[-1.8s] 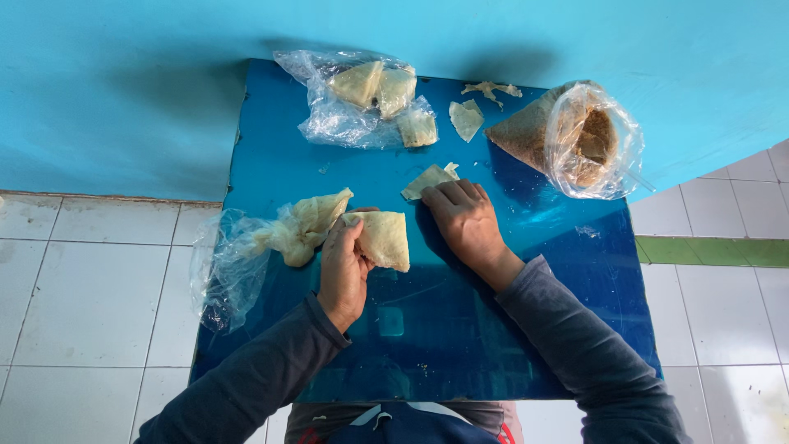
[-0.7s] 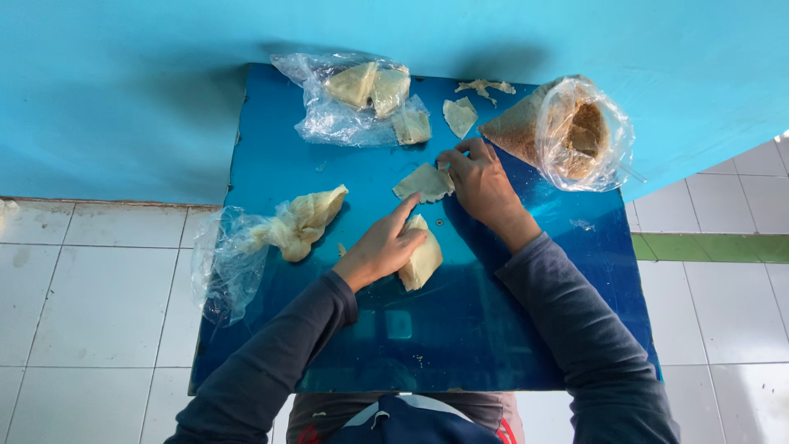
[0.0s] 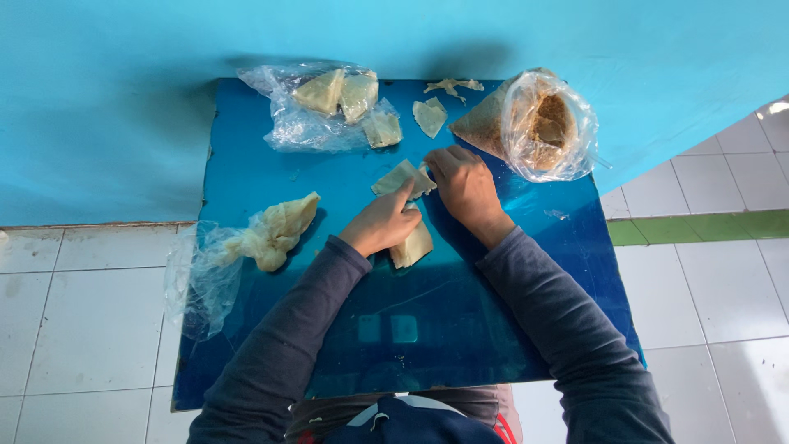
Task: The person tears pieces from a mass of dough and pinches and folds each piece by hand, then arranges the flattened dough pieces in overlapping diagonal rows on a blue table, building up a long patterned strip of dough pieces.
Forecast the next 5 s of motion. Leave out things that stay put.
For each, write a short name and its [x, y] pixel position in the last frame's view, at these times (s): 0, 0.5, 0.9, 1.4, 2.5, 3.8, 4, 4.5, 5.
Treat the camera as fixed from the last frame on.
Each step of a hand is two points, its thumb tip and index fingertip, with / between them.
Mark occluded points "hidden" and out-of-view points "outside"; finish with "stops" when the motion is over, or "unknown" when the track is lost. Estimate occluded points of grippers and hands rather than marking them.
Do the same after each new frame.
stack of folded dough sheets: [411, 241] [410, 242] [411, 242] [408, 240] [381, 233] [384, 242] [380, 240] [376, 256] [378, 282]
small dough scrap: [424, 169] [423, 163] [424, 161] [442, 181] hidden hidden hidden hidden hidden
thin fan-shaped dough sheet: hidden hidden hidden hidden hidden [410, 213] [407, 206] [393, 225] [401, 220]
left hand: [420, 209]/[412, 168] [417, 213]/[408, 171] [418, 212]/[409, 172] [418, 211]/[415, 170] [377, 245]/[379, 217] [370, 244]/[372, 225] [365, 239]/[366, 224] [360, 249]/[368, 236] [367, 265]/[379, 261]
right hand: [428, 164]/[427, 157] [424, 152]/[419, 145] [424, 159]/[425, 148] [449, 170]/[447, 163] [390, 239]/[388, 222] [423, 196]/[413, 194] [444, 165]/[439, 163] [406, 218]/[407, 208] [409, 217]/[414, 210]

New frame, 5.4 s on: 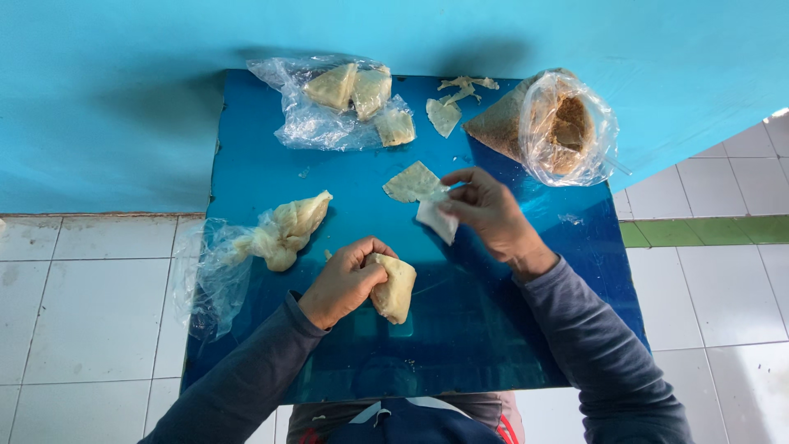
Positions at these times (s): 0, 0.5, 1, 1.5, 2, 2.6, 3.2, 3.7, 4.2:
stack of folded dough sheets: [392, 287] [393, 284] [392, 285] [394, 286] [391, 250] [384, 238] [384, 237] [383, 237] [388, 245]
thin fan-shaped dough sheet: [438, 216] [410, 183] stops
left hand: [383, 272]/[394, 266] [383, 270]/[394, 264] [384, 272]/[394, 266] [384, 274]/[396, 268] [379, 249]/[384, 234] [375, 239]/[381, 223] [385, 247]/[382, 228] [393, 256]/[383, 229] [386, 248]/[382, 230]
right hand: [447, 204]/[446, 183] [424, 183]/[419, 162] [417, 206]/[404, 181] [411, 208]/[404, 187] [418, 214]/[416, 198] [398, 250]/[400, 223] [394, 255]/[395, 233] [400, 253]/[399, 243] [412, 232]/[405, 228]

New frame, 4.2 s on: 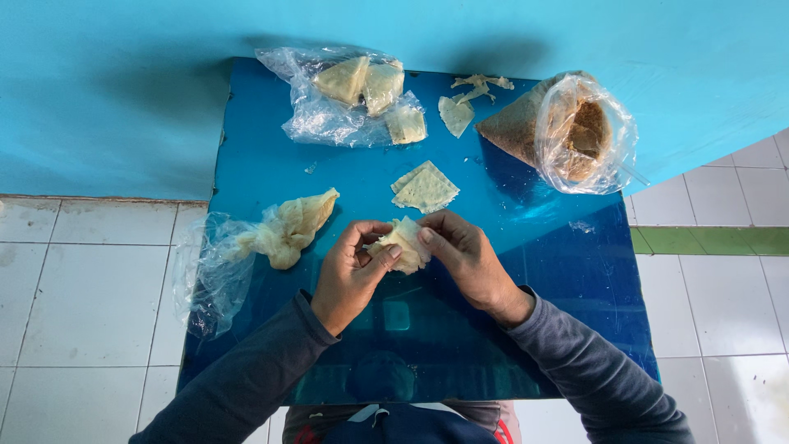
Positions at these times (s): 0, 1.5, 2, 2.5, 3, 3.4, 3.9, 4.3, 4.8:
stack of folded dough sheets: [397, 249] [384, 246] [383, 247] [386, 241] [385, 242] [390, 252] [382, 248] stops
thin fan-shaped dough sheet: [414, 238] [425, 191] stops
thin fan-shaped dough sheet: hidden hidden hidden hidden hidden [412, 233] [464, 189] [425, 208] [420, 203]
left hand: [395, 253]/[391, 233] [368, 240]/[368, 229] [367, 241]/[368, 229] [383, 244]/[383, 223] [391, 255]/[384, 228] [383, 252]/[380, 234] [369, 248]/[367, 232] stops
right hand: [423, 237]/[415, 232] [428, 212]/[418, 192] [419, 220]/[408, 199] [408, 243]/[408, 222] [404, 252]/[406, 235] [426, 230]/[418, 226] [483, 174]/[477, 172] [433, 212]/[426, 196] [421, 226]/[413, 208]

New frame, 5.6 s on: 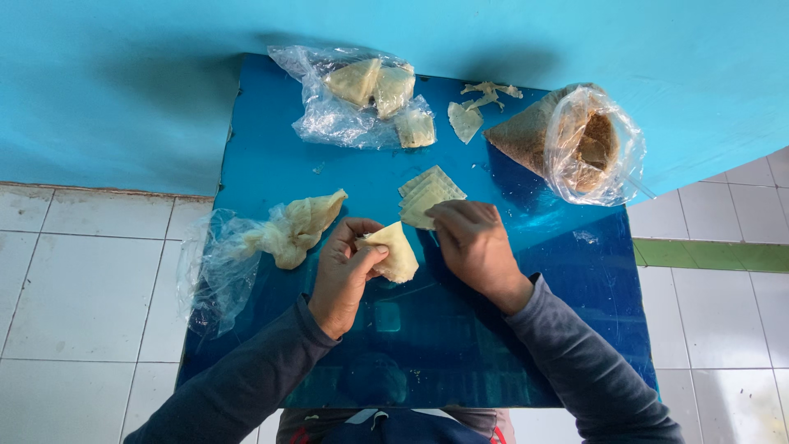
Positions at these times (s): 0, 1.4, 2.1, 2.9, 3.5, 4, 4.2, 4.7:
thin fan-shaped dough sheet: hidden hidden [421, 247] [488, 189] [438, 217] stops
left hand: [380, 248]/[379, 233] [403, 259]/[395, 234] [403, 257]/[400, 241] [378, 248]/[377, 236] [371, 240]/[370, 228] [372, 241]/[372, 229] [377, 242]/[377, 230] [406, 264]/[404, 236]
right hand: [438, 223]/[432, 214] [413, 277]/[410, 245] [437, 242]/[423, 239] [502, 178]/[496, 174] [439, 241]/[429, 217] [430, 247]/[418, 224] [427, 247]/[419, 224] [416, 268]/[420, 241]

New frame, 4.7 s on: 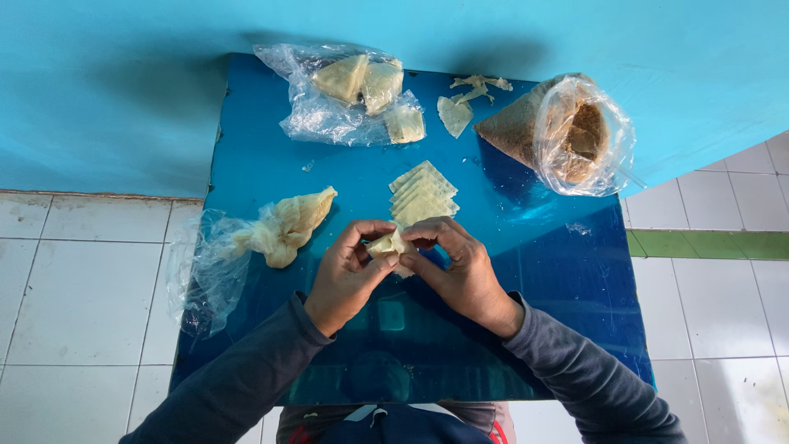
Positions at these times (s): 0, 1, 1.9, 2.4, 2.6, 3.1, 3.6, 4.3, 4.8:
thin fan-shaped dough sheet: hidden [448, 200] [464, 181] [414, 225] stops
left hand: [393, 259]/[391, 232] [365, 248]/[367, 233] [361, 246]/[364, 229] [360, 244]/[362, 227] [359, 243]/[362, 227] [371, 248]/[372, 232] [392, 259]/[388, 237] [393, 259]/[387, 242] [387, 255]/[383, 242]
right hand: [402, 263]/[405, 236] [467, 189]/[456, 183] [467, 186]/[465, 178] [420, 243]/[409, 219] [417, 245]/[407, 222] [416, 239]/[415, 219] [404, 260]/[409, 245] [406, 261]/[402, 249] [426, 242]/[416, 241]

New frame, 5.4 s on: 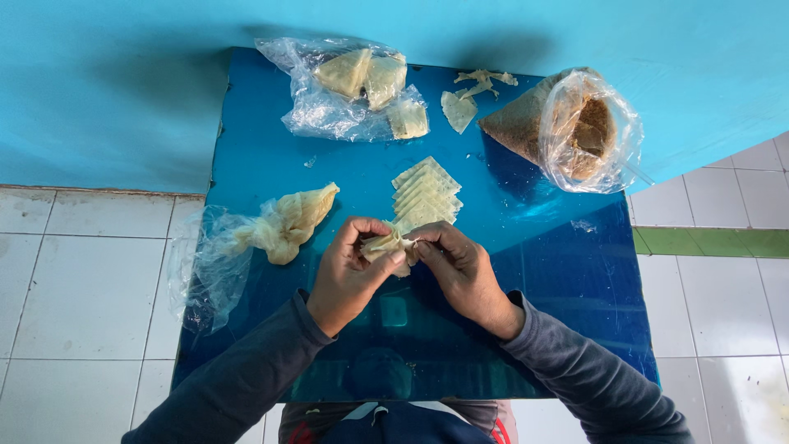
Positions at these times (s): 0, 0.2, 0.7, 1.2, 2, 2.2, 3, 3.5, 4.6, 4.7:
stack of folded dough sheets: [388, 249] [388, 252] [389, 254] [389, 260] [368, 237] [369, 238] [362, 232] [385, 243] [404, 258] [400, 255]
thin fan-shaped dough sheet: [409, 247] [407, 247] [410, 245] [413, 238] [466, 191] [476, 167] [414, 230] [420, 228] stops
left hand: [395, 255]/[387, 234] [399, 256]/[389, 236] [396, 253]/[390, 240] [388, 250]/[380, 238] [359, 231]/[349, 220] [358, 230]/[348, 218] [355, 226]/[346, 216] [378, 240]/[374, 226] [413, 282]/[407, 251] [413, 277]/[404, 250]
right hand: [419, 250]/[410, 243] [420, 251]/[408, 248] [417, 252]/[410, 241] [436, 230]/[428, 223] [482, 181]/[476, 176] [480, 176]/[481, 170] [417, 254]/[406, 234] [421, 247]/[420, 225] [423, 261]/[423, 249] [424, 262]/[423, 251]

